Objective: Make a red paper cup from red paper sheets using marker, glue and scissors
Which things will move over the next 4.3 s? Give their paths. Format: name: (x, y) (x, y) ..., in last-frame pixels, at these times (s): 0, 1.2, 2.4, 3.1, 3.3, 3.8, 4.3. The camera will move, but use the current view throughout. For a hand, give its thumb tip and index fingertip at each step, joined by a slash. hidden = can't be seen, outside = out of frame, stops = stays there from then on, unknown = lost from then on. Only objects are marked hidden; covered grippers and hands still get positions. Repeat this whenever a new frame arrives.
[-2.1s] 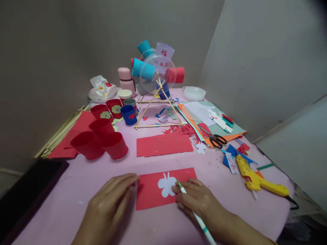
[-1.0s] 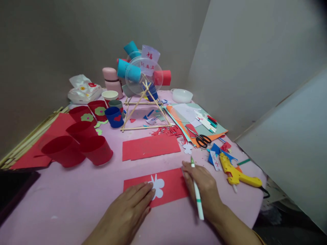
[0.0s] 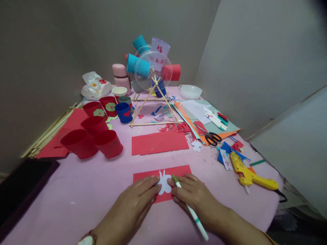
white marker with green tip: (191, 210) (194, 217) (198, 205) (195, 205) (193, 204) (191, 204) (193, 205)
left hand: (153, 195)/(163, 188) (158, 186)/(168, 188) (166, 185)/(170, 189) stops
right hand: (175, 195)/(171, 201) (176, 201)/(174, 208) (180, 196)/(177, 202) stops

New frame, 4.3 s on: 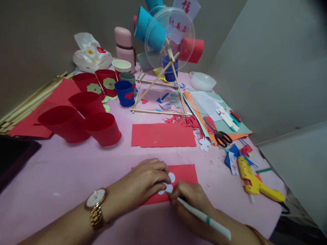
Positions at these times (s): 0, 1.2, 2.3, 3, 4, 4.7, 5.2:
white marker with green tip: (197, 212) (202, 214) (204, 210) (204, 208) (202, 204) stops
left hand: (170, 186)/(172, 189) (167, 184)/(175, 193) (170, 184)/(170, 193) (163, 187)/(171, 194) (161, 202)/(169, 194) (161, 200)/(169, 195) (159, 199)/(169, 195)
right hand: (179, 199)/(176, 206) (184, 203)/(180, 207) (184, 200)/(182, 203) (185, 196)/(182, 199) (182, 191)/(180, 195) (179, 188)/(177, 194) (181, 189)/(177, 194)

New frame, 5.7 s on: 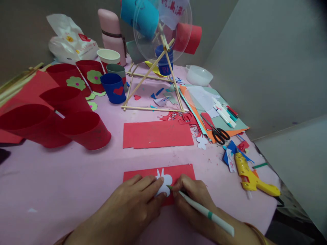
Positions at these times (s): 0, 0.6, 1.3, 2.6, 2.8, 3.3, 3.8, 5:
white marker with green tip: (200, 208) (202, 207) (201, 209) (203, 203) (203, 203) (205, 202) (204, 201) (198, 195)
left hand: (158, 203)/(167, 199) (160, 202)/(169, 197) (161, 199)/(170, 197) (158, 203)/(166, 199) (159, 209)/(164, 201) (164, 208)/(170, 193) (165, 210)/(169, 193) (167, 211)/(169, 197)
right hand: (180, 193)/(177, 199) (182, 194)/(179, 198) (181, 195)/(178, 200) (182, 189)/(181, 193) (182, 188)/(180, 193) (182, 188)/(181, 192) (182, 187)/(181, 192) (175, 183)/(176, 186)

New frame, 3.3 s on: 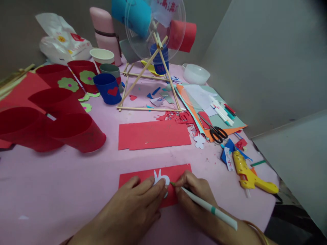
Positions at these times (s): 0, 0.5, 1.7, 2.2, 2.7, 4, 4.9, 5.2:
white marker with green tip: (203, 203) (202, 202) (196, 196) (193, 195) (191, 189) (189, 187) stops
left hand: (162, 210)/(168, 194) (163, 211)/(167, 194) (165, 213)/(167, 198) (163, 215)/(165, 202) (162, 214)/(163, 204) (164, 214)/(166, 202) stops
right hand: (180, 189)/(179, 193) (179, 187)/(178, 193) (173, 184)/(173, 187) (170, 184)/(171, 187) (168, 182)/(169, 185) (167, 177)/(169, 180) stops

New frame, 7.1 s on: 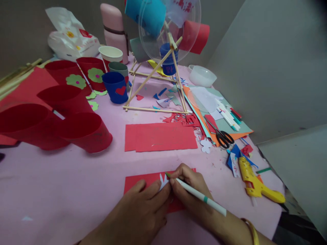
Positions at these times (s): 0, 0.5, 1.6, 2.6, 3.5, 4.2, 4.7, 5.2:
white marker with green tip: (196, 193) (196, 194) (196, 185) (195, 184) stops

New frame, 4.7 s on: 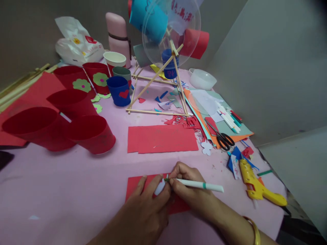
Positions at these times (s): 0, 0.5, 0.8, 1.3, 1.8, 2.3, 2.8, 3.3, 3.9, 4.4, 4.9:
white marker with green tip: (194, 184) (194, 184) (194, 183) (193, 183) (194, 181) (195, 181) (193, 183) (193, 183) (197, 181) (201, 181) (198, 188)
left hand: (171, 217)/(171, 207) (173, 217)/(171, 204) (173, 217)/(171, 206) (174, 216)/(172, 205) (174, 217)/(173, 203) (175, 217)/(177, 198) (173, 217)/(175, 201) (173, 216)/(174, 201) (174, 216)/(176, 197) (172, 217)/(176, 196) (170, 216)/(179, 195)
right hand: (172, 185)/(173, 185) (172, 184)/(173, 185) (172, 183)/(173, 184) (171, 183)/(172, 184) (172, 181)/(174, 182) (172, 180)/(174, 181) (171, 182)/(173, 183) (170, 181)/(172, 182) (172, 176)/(175, 179) (175, 174)/(178, 174) (174, 180)/(173, 181)

